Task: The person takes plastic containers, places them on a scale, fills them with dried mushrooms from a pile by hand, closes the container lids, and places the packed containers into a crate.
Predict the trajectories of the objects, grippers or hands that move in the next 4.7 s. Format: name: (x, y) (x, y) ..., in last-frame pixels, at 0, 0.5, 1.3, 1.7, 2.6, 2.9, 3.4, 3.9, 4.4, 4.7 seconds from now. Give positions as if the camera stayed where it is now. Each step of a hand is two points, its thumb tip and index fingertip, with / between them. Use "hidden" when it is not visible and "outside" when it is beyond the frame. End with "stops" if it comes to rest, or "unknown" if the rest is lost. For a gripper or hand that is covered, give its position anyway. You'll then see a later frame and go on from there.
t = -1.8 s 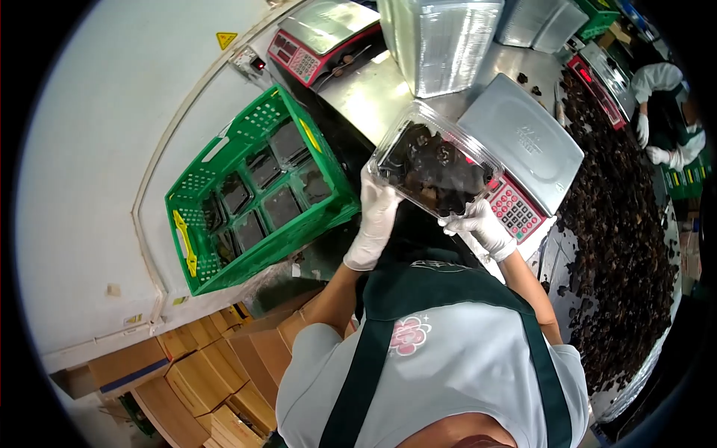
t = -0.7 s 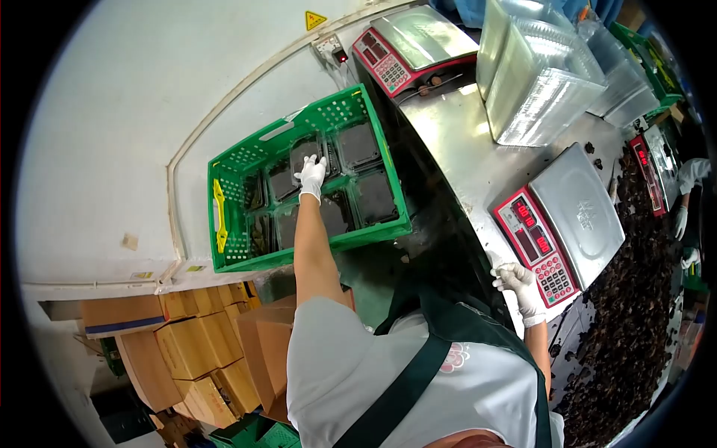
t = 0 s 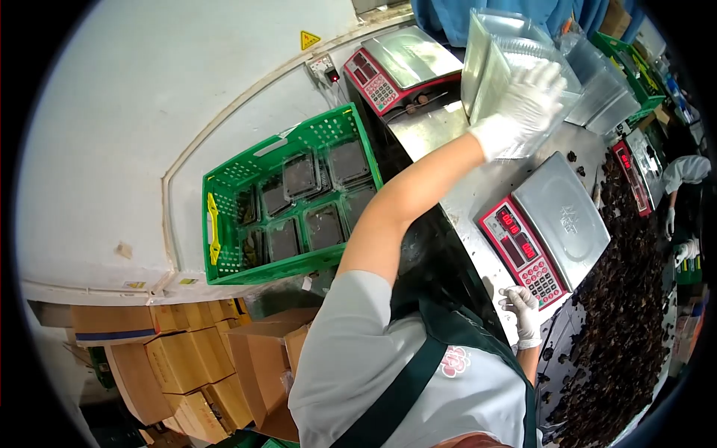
clear plastic clamshell container: (521, 62) (541, 70) (571, 203) stops
left hand: (558, 109)/(559, 80) (575, 99)/(569, 98) (565, 240)/(567, 226) (542, 375)/(572, 359) (602, 327)/(621, 316) (617, 330)/(628, 311) (565, 365)/(574, 366) (598, 339)/(613, 319) (545, 374)/(558, 367) (567, 359)/(592, 341)
right hand: (511, 292)/(508, 292) (525, 320)/(517, 320) (550, 399)/(558, 401) (544, 393)/(562, 395) (609, 352)/(613, 347) (619, 338)/(630, 340) (565, 374)/(571, 373) (608, 346)/(618, 344) (551, 384)/(564, 376) (585, 371)/(594, 368)

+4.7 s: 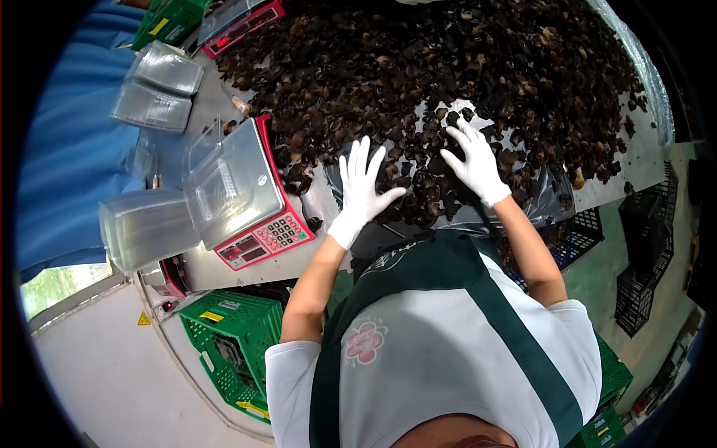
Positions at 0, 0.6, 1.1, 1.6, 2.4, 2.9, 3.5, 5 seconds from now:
clear plastic clamshell container: (217, 183) (217, 183) (217, 183) (217, 183) (217, 183) (214, 181) (211, 188) (200, 190)
handful of dried mushrooms: hidden (431, 206) (443, 200) (430, 177) (250, 175) (239, 173) (239, 173) (214, 186)
left hand: (400, 191)/(381, 147) (388, 240)/(379, 192) (432, 225)/(435, 179) (420, 196)/(423, 157) (255, 190)/(237, 164) (225, 180)/(206, 171) (192, 197)/(180, 196) (199, 205)/(180, 192)
right hand: (444, 152)/(451, 128) (473, 217)/(482, 169) (453, 219)/(465, 176) (438, 197)/(444, 148) (256, 191)/(242, 161) (262, 169)/(261, 151) (409, 131)/(412, 116) (183, 173)/(180, 160)

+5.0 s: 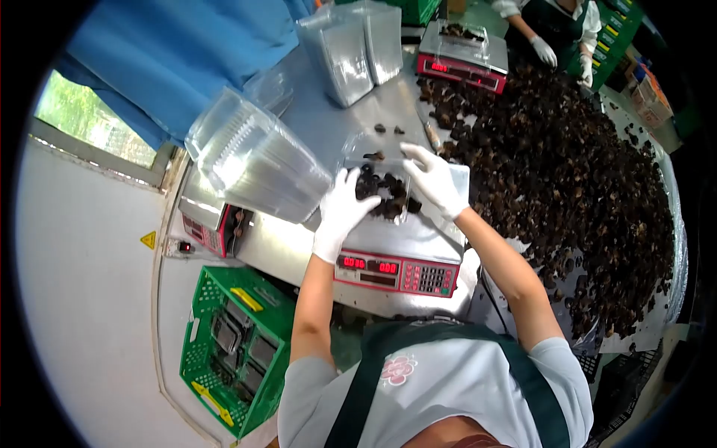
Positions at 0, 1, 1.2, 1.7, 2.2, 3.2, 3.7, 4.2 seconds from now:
clear plastic clamshell container: (375, 185) (413, 210) (406, 209) stops
handful of dried mushrooms: (382, 190) (420, 212) (405, 213) (405, 213) (405, 213) (405, 213) (405, 213) hidden
handful of dried mushrooms: hidden hidden hidden hidden (528, 317) (541, 310) (535, 279) (412, 206)
left hand: (377, 201)/(355, 169) (416, 234)/(395, 207) (450, 259)/(440, 235) (510, 306)/(516, 262) (518, 335)/(535, 306) (529, 324)/(551, 294) (529, 280)/(542, 264) (411, 217)/(416, 191)
right hand: (406, 164)/(404, 147) (463, 203)/(463, 188) (527, 230)/(537, 217) (530, 311)/(539, 299) (529, 323)/(539, 307) (535, 324)/(558, 294) (531, 289)/(536, 268) (419, 221)/(416, 204)

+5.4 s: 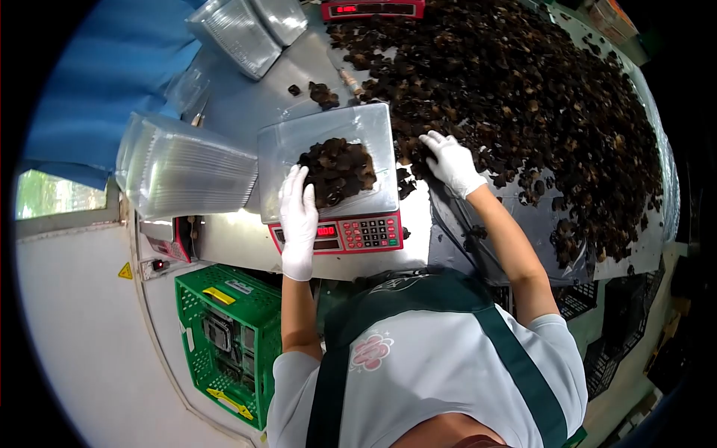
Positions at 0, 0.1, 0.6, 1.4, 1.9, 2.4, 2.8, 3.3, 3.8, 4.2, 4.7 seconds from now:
clear plastic clamshell container: (334, 168) (334, 170) (318, 176) (329, 170) (331, 167) (333, 166) (333, 166) (333, 166) (333, 166) (331, 164) (328, 172)
small clump of dried mushrooms: (323, 95) (323, 95) (323, 95) (323, 95) (323, 95) (323, 95) (325, 90) (328, 102) (361, 71) hidden hidden
left hand: (309, 185)/(305, 168) (308, 188)/(304, 171) (276, 195)/(269, 181) (304, 186)/(281, 170) (291, 180)/(272, 165) (262, 145)/(250, 133) (331, 99)/(324, 74) (323, 107)/(322, 97) (361, 72)/(363, 51) (269, 112)/(263, 113) (280, 193)/(276, 191)
right hand: (431, 160)/(425, 138) (424, 166)/(413, 145) (355, 161)/(344, 140) (321, 149)/(314, 147) (348, 145)/(347, 137) (588, 265)/(588, 262) (575, 239)/(577, 233) (438, 137)/(437, 125) (454, 142)/(453, 133) (459, 155)/(459, 147) (401, 141)/(399, 135)

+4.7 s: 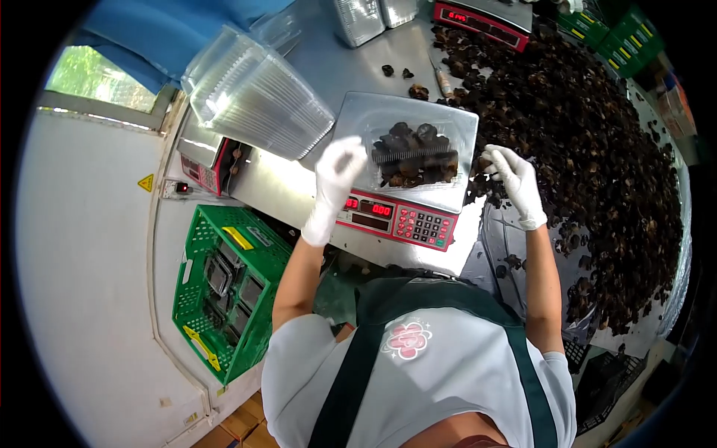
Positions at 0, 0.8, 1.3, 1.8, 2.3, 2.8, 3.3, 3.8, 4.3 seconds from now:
clear plastic clamshell container: (414, 155) (417, 164) (387, 253) (326, 268) (208, 300) (207, 302) (212, 287) (184, 309) hidden
clear plastic clamshell container: hidden hidden hidden hidden hidden hidden hidden (201, 80) (222, 72)
left hand: (362, 155)/(359, 152) (373, 195)/(373, 193) (337, 232)/(329, 221) (279, 285)/(282, 248) (193, 304)/(196, 303) (207, 285)/(205, 295) (221, 287)/(215, 288) (184, 178)/(171, 167) (228, 98)/(214, 99)
right hand: (492, 153)/(487, 148) (458, 193)/(462, 192) (440, 221)/(439, 228) (353, 254)/(347, 252) (361, 260)/(358, 252) (408, 260)/(407, 255) (417, 271)/(416, 267) (441, 264)/(442, 260) (510, 294)/(508, 290)

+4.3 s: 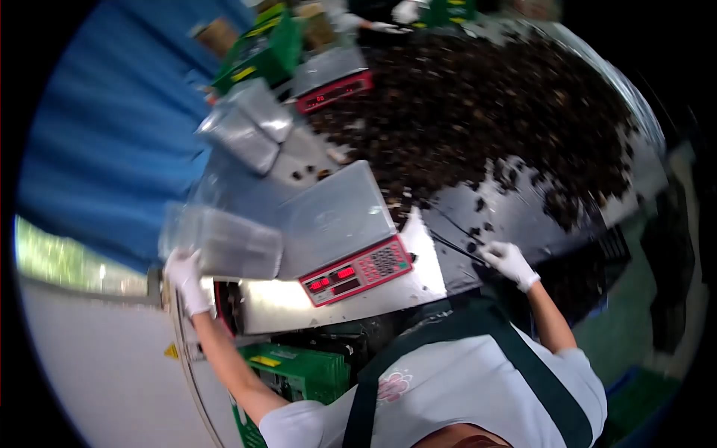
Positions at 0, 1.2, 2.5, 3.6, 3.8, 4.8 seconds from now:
clear plastic clamshell container: (185, 235) (324, 217) stops
handful of dried mushrooms: hidden hidden hidden hidden (500, 215) (519, 231)
left hand: (197, 251)/(189, 255) (493, 239)/(492, 210) (485, 191)/(487, 169) (492, 197)/(480, 172) (493, 230)/(489, 208) (506, 252)/(513, 213)
right hand: (483, 255)/(481, 254) (500, 201)/(513, 186) (496, 194)/(495, 174) (517, 188)/(523, 170) (510, 236)/(507, 215) (526, 253)/(536, 213)

